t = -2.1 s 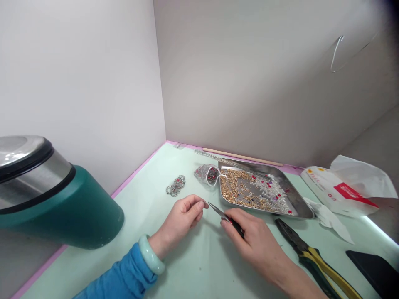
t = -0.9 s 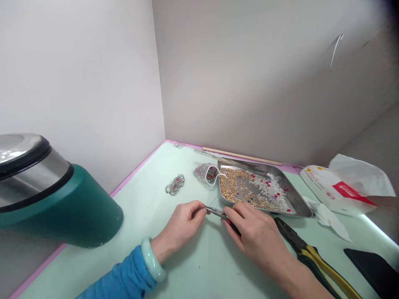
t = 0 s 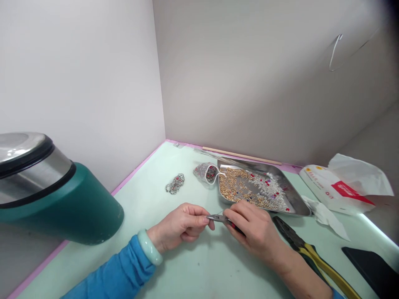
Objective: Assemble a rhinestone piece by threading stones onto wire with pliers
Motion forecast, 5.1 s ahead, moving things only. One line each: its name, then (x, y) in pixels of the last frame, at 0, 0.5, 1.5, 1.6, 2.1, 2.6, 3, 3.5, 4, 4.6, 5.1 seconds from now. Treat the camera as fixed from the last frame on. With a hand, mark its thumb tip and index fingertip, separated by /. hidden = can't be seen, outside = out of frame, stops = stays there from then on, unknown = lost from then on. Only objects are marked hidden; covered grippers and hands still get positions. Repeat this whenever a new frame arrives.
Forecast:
small black-handled needle-nose pliers: (226, 220) (228, 215) (225, 218) (225, 218) (220, 215) (220, 215) (222, 216) stops
thin wire rhinestone piece: (208, 218) (204, 206) (206, 201) (205, 201) (206, 202) (206, 203) (205, 202) (207, 204) (204, 201) (201, 208) (203, 205)
left hand: (211, 220)/(212, 229) (206, 206)/(209, 209) (207, 205)/(214, 207) (207, 204)/(214, 205) (207, 204)/(209, 211) (205, 208)/(209, 217) (203, 207)/(204, 216) (206, 209)/(212, 210) (205, 206)/(208, 206) (202, 202)/(202, 207) (205, 205)/(206, 211)
right hand: (228, 218)/(225, 219) (227, 215)/(224, 211) (221, 218)/(220, 224) (220, 219)/(220, 224) (220, 215)/(218, 229) (219, 217)/(220, 230) (218, 217)/(223, 230) (220, 215)/(227, 230) (220, 216)/(221, 223) (220, 218)/(219, 215) (221, 219)/(219, 217)

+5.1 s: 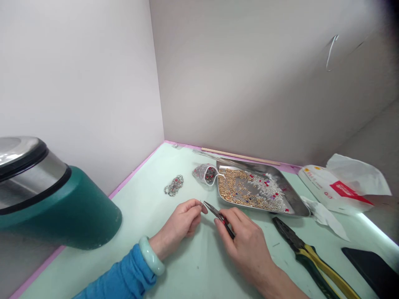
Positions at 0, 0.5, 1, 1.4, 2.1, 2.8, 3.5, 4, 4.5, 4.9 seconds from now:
small black-handled needle-nose pliers: (223, 218) (222, 219) (222, 221) (217, 221) (225, 216) (221, 220) (216, 221) (211, 220) (213, 216) (217, 218)
left hand: (204, 207)/(205, 213) (204, 207)/(208, 215) (203, 209)/(203, 217) (200, 210)/(204, 218) (201, 208)/(207, 217) (201, 209)/(206, 221) (205, 205)/(203, 217) (201, 205)/(204, 218) (202, 203)/(205, 217) (200, 201)/(205, 212)
right hand: (220, 221)/(218, 219) (220, 221)/(219, 222) (220, 222)/(219, 223) (219, 223)/(219, 225) (221, 219)/(220, 218) (220, 220)/(219, 222) (215, 223)/(212, 226) (210, 226)/(211, 241) (213, 220)/(215, 234) (215, 222)/(215, 228)

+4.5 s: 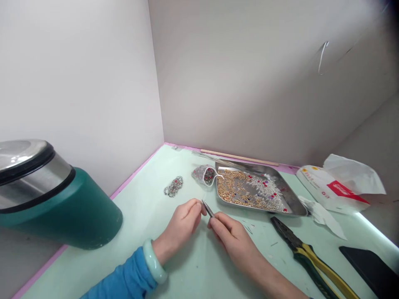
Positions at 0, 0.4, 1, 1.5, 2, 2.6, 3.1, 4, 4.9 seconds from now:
small black-handled needle-nose pliers: (212, 216) (216, 218) (217, 218) (218, 218) (213, 222) (217, 220) (224, 214) stops
thin wire rhinestone piece: (201, 201) (200, 200) (202, 201) (202, 203) (204, 204) (198, 201) (205, 207) (206, 206) (206, 210)
left hand: (201, 203)/(204, 217) (199, 201)/(204, 211) (200, 203)/(205, 214) (202, 205)/(205, 218) (202, 206)/(204, 218) (199, 200)/(203, 200) (208, 206)/(210, 211) (207, 208)/(207, 209) (209, 213)/(209, 223)
right hand: (211, 220)/(214, 233) (214, 221)/(214, 228) (215, 222)/(213, 227) (216, 222)/(216, 228) (211, 226)/(219, 243) (212, 222)/(216, 231) (220, 215)/(221, 224) (219, 215)/(216, 228) (221, 216)/(223, 231)

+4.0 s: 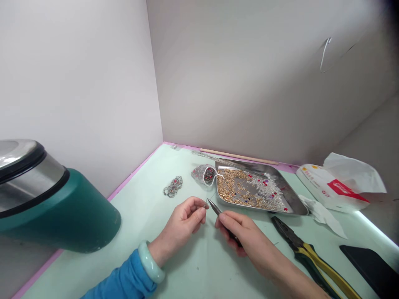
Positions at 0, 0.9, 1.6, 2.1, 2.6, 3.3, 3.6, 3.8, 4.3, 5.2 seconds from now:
small black-handled needle-nose pliers: (221, 216) (221, 216) (221, 220) (226, 218) (221, 220) (218, 223) (213, 224) (213, 224) (218, 220) (216, 226)
thin wire rhinestone piece: (206, 207) (207, 211) (201, 207) (200, 205) (202, 205) (200, 209) (199, 210) (199, 210) (198, 203) (202, 205)
left hand: (207, 209)/(208, 210) (209, 214)/(209, 224) (203, 206)/(209, 210) (200, 200)/(205, 203) (201, 203)/(205, 204) (201, 201)/(203, 211) (201, 202)/(204, 211) (202, 202)/(206, 211) (195, 197)/(198, 200) (202, 201)/(202, 207)
right hand: (219, 216)/(217, 229) (222, 217)/(224, 232) (220, 223)/(218, 220) (223, 221)/(221, 222) (221, 222)/(223, 237) (217, 225)/(220, 236) (214, 227)/(217, 234) (214, 226)/(216, 232) (217, 222)/(218, 239) (218, 222)/(211, 239)

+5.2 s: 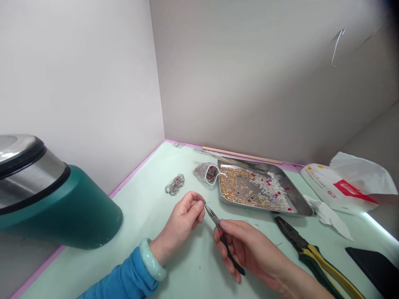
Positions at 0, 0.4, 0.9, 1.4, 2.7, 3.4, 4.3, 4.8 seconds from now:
small black-handled needle-nose pliers: (219, 225) (218, 225) (218, 220) (223, 216) (231, 271) outside stops
large yellow-green pliers: (312, 254) (312, 254) (312, 254) (312, 254) (312, 254) (296, 247) outside outside
thin wire rhinestone piece: (204, 203) (205, 203) (205, 203) (206, 204) (215, 222) (219, 222) outside (245, 294)
left hand: (204, 200)/(205, 206) (204, 201)/(203, 210) (204, 200)/(200, 218) (207, 203)/(214, 218) (219, 223)/(218, 217) (222, 223)/(219, 221) outside/(253, 291) (248, 298)/(241, 288)
right hand: (221, 221)/(214, 239) (219, 221)/(214, 239) (217, 222)/(219, 239) (223, 218)/(230, 236) (228, 275)/(227, 256) (320, 282)/(314, 256) outside outside

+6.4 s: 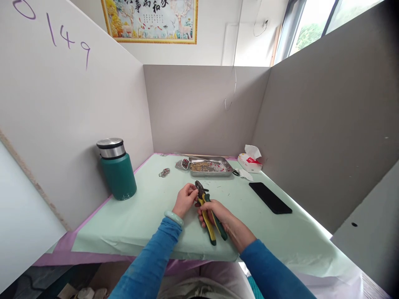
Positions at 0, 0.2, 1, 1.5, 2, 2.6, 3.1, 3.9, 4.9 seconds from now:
thin wire rhinestone piece: (198, 190) (197, 190) (195, 188) (192, 186) (191, 184) (195, 187) (195, 186) (192, 187) (194, 190)
left hand: (200, 190)/(197, 191) (200, 190)/(197, 191) (196, 190)/(195, 188) (194, 187)/(188, 183) (192, 185)/(190, 179) (195, 187)/(194, 187) stops
right hand: (201, 210)/(200, 212) (201, 210)/(197, 208) (200, 210)/(197, 209) (201, 210)/(197, 207) (199, 210)/(196, 209) (205, 204)/(197, 203) (205, 207)/(196, 206) (202, 209)/(196, 209) (200, 210)/(196, 213)

